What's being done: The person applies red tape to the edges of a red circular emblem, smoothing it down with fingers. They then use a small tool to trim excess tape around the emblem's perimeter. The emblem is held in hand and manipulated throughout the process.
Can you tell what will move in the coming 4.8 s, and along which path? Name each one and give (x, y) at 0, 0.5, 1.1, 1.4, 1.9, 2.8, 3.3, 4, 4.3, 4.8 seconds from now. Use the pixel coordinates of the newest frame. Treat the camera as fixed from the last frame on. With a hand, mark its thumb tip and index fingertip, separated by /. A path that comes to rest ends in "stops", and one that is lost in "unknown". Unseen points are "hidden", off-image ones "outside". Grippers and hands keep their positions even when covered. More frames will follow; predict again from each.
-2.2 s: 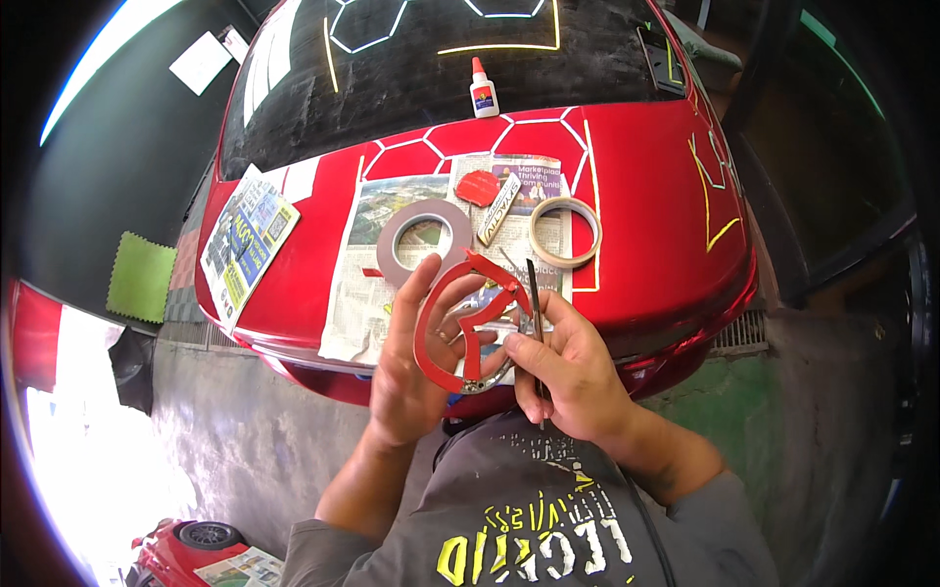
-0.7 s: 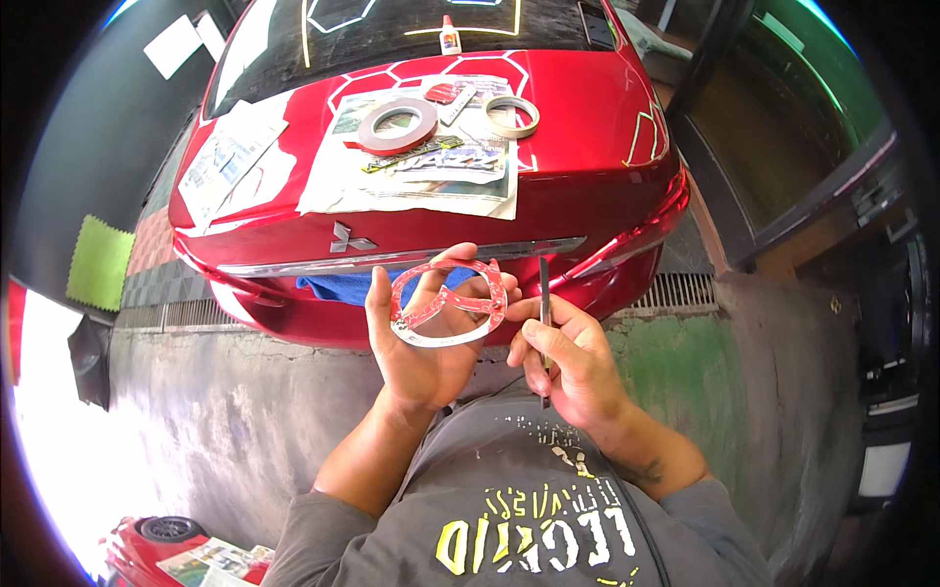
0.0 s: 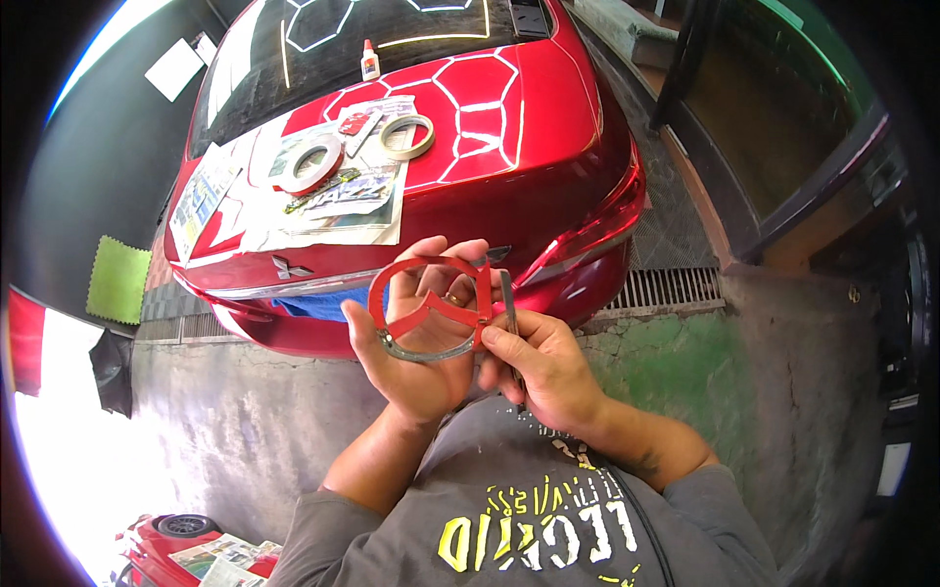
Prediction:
chrome oval emblem with red tape: (430, 308) (427, 301) (408, 307) (402, 308) (416, 308) (421, 313) (419, 330) stops
slim metal utility knife: (513, 326) (504, 334) (469, 330) (462, 328) (463, 342) (486, 352) (472, 363) stops
left hand: (323, 302)/(434, 237) (338, 273)/(437, 235) (320, 295)/(418, 239) (320, 298)/(415, 240) (339, 265)/(444, 250) (351, 265)/(455, 260) (319, 300)/(448, 270) (335, 315)/(450, 271) (343, 303)/(458, 271) (328, 304)/(444, 276)
right hand: (494, 325)/(482, 336) (531, 346)/(524, 326) (493, 353)/(484, 327) (488, 352)/(479, 324) (496, 362)/(493, 343) (518, 358)/(508, 347) (485, 368)/(482, 359) (495, 368)/(485, 349) (494, 371)/(487, 352) (478, 370)/(473, 380)

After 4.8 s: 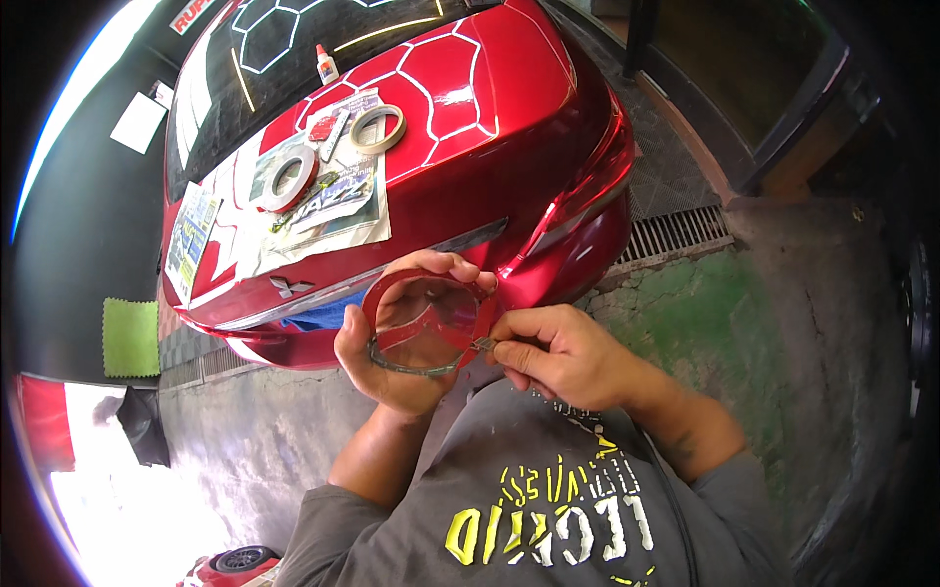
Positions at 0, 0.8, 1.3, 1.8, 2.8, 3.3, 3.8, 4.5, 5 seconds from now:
chrome oval emblem with red tape: (429, 321) (426, 303) (450, 300) (441, 291) (447, 293) (446, 291) (448, 296) (466, 306) (480, 301)
slim metal utility knife: (488, 345) (518, 332) (506, 335) (582, 322) (518, 325) (512, 316) (512, 307) (583, 268) (537, 330)
left hand: (323, 314)/(439, 260) (344, 279)/(436, 241) (379, 258)/(476, 242) (376, 260)/(453, 235) (364, 263)/(458, 229) (361, 271)/(448, 227) (372, 295)/(432, 228) (392, 281)/(466, 232) (412, 259)/(495, 235)
right hand: (495, 351)/(491, 362) (519, 341)/(514, 338) (502, 337)/(498, 323) (548, 326)/(546, 320) (540, 339)/(540, 322) (535, 329)/(530, 308) (522, 319)/(523, 297) (575, 286)/(571, 267) (528, 332)/(526, 315)

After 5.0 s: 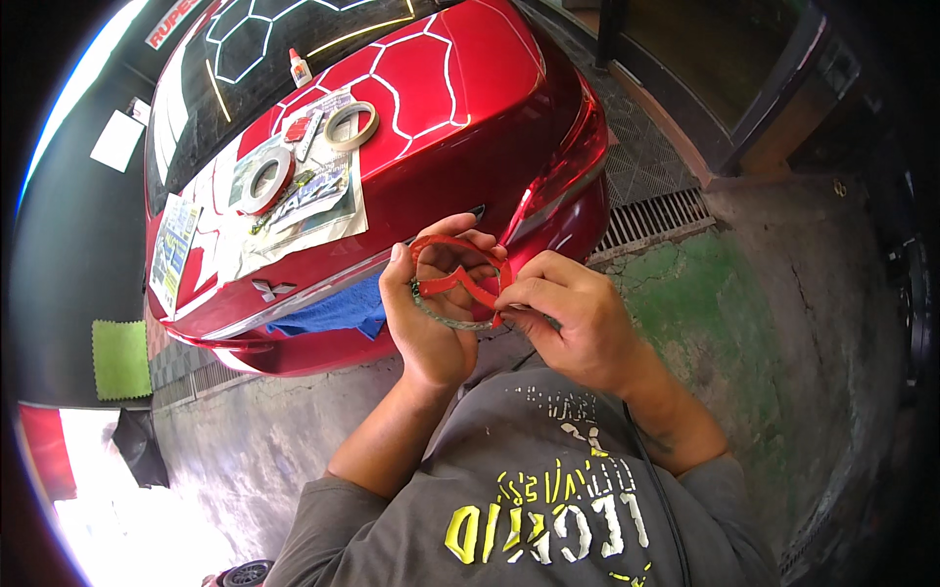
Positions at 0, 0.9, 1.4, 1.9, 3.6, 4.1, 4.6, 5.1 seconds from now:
chrome oval emblem with red tape: (458, 283) (448, 280) (468, 288) (469, 293) (512, 318) (508, 368) (495, 323) (497, 340)
slim metal utility knife: (517, 308) (570, 329) (573, 323) (576, 318) (591, 301) (580, 323) (569, 345) (561, 350)
left hand: (387, 245)/(469, 218) (384, 238)/(467, 217) (394, 237)/(495, 220) (388, 249)/(492, 220) (441, 290)/(451, 267) (500, 384)/(503, 365) (486, 370)/(501, 354) (494, 390)/(500, 368)
right hand: (508, 311)/(504, 293) (521, 332)/(540, 319) (518, 333)/(515, 320) (537, 312)/(535, 303) (536, 318)/(540, 304) (528, 375)/(529, 350) (521, 378)/(530, 382) (527, 372)/(528, 377)

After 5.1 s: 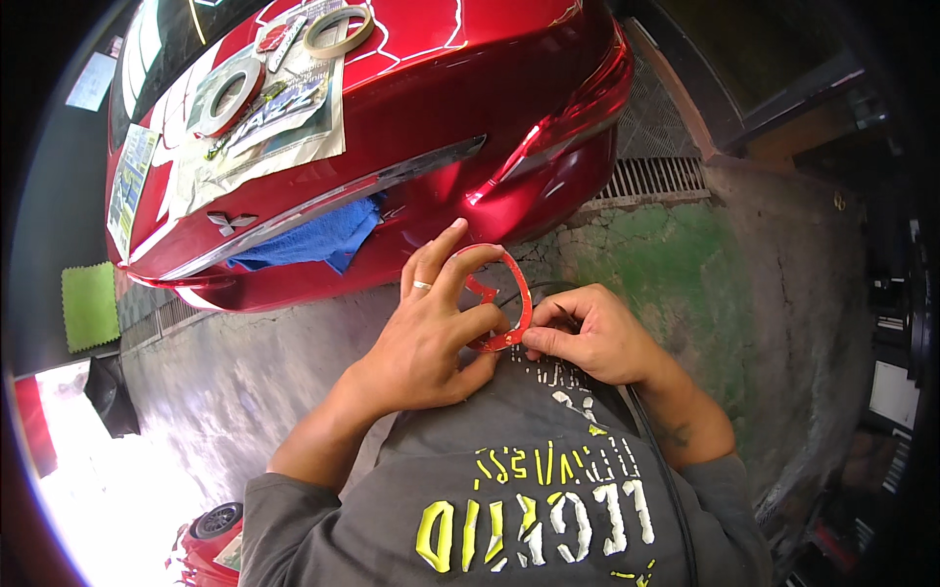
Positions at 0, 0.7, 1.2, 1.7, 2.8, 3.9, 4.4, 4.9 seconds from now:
chrome oval emblem with red tape: (492, 296) (511, 325) (517, 326) (512, 328) (510, 328) (516, 325) (510, 326) (507, 336)
slim metal utility knife: (567, 317) (578, 337) (558, 336) (551, 327) (559, 333) (568, 298) (564, 303) (559, 312)
left hand: (484, 355)/(494, 330) (527, 366)/(520, 358) (539, 367)/(532, 355) (533, 369)/(521, 361) (531, 367)/(517, 366) (538, 362)/(527, 354) (533, 362)/(531, 355) (523, 360)/(521, 353)
right hand: (526, 339)/(525, 344) (550, 351)/(558, 351) (553, 350)/(561, 344) (560, 340)/(570, 336) (557, 345)/(571, 336) (535, 328)/(554, 343) stops

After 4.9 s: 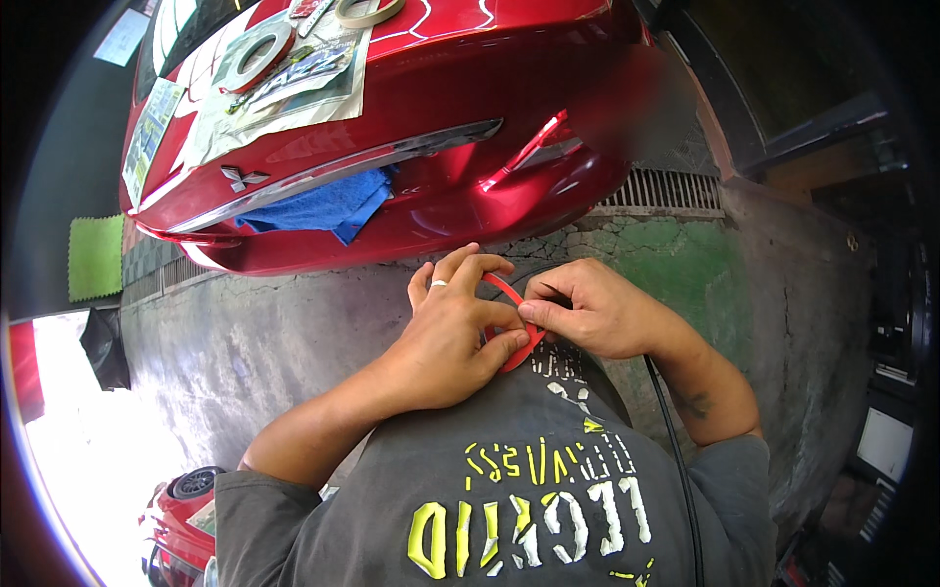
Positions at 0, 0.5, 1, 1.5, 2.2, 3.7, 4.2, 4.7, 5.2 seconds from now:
chrome oval emblem with red tape: (499, 314) (500, 320) (496, 326) (495, 322) (438, 311) (392, 278) (387, 280) (394, 283) (403, 292)
slim metal utility knife: (555, 296) hidden hidden hidden hidden (444, 219) (442, 225) (587, 217) (703, 197)
left hand: (513, 341)/(512, 334) (512, 356)/(509, 350) (502, 365)/(501, 360) (509, 351)/(499, 341) (409, 237)/(486, 244) (297, 230)/(410, 195) (297, 240)/(401, 199) (306, 222)/(414, 189) (324, 234)/(427, 209)
right hand: (526, 311)/(547, 323) (528, 318)/(544, 329) (522, 327)/(544, 333) (521, 322)/(539, 331) (487, 279)/(494, 270) (475, 277)/(465, 208) (470, 274)/(466, 210) (567, 224)/(564, 211) (699, 153)/(679, 138)

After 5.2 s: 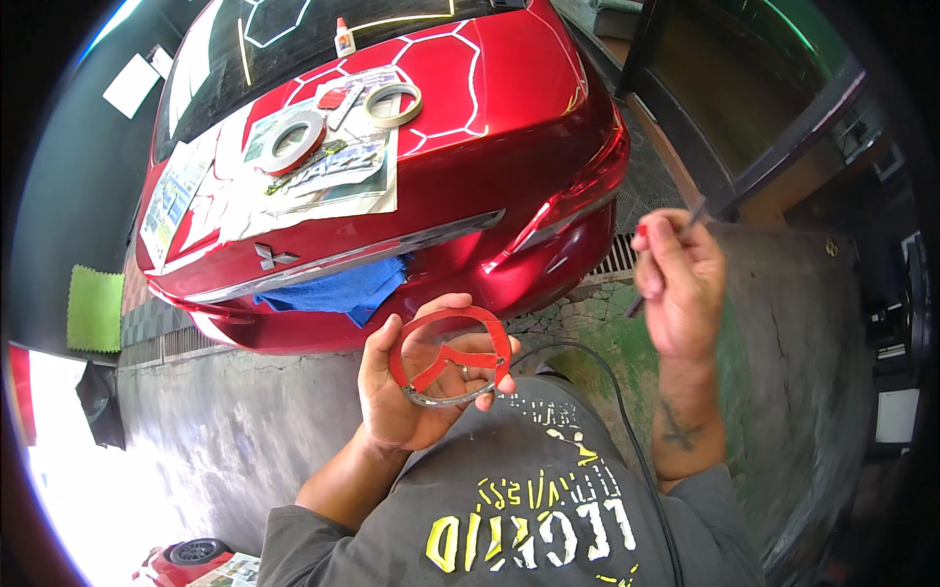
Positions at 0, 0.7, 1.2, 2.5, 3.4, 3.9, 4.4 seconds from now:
chrome oval emblem with red tape: (449, 357) (442, 354) (456, 364) (455, 376) (459, 383) (451, 379) (451, 380)
slim metal utility knife: (668, 255) (710, 327) (540, 317) (512, 368) (526, 344) (522, 330) (505, 369)
left hand: (381, 311)/(465, 290) (369, 307)/(455, 288) (390, 307)/(483, 303) (390, 310)/(477, 306) (390, 320)/(477, 317) stops
right hand: (661, 223)/(646, 215) (688, 314)/(689, 321) (505, 337)/(509, 338) (519, 370)/(512, 351) (547, 348)/(533, 345) (535, 336)/(527, 328) (516, 370)/(517, 351)

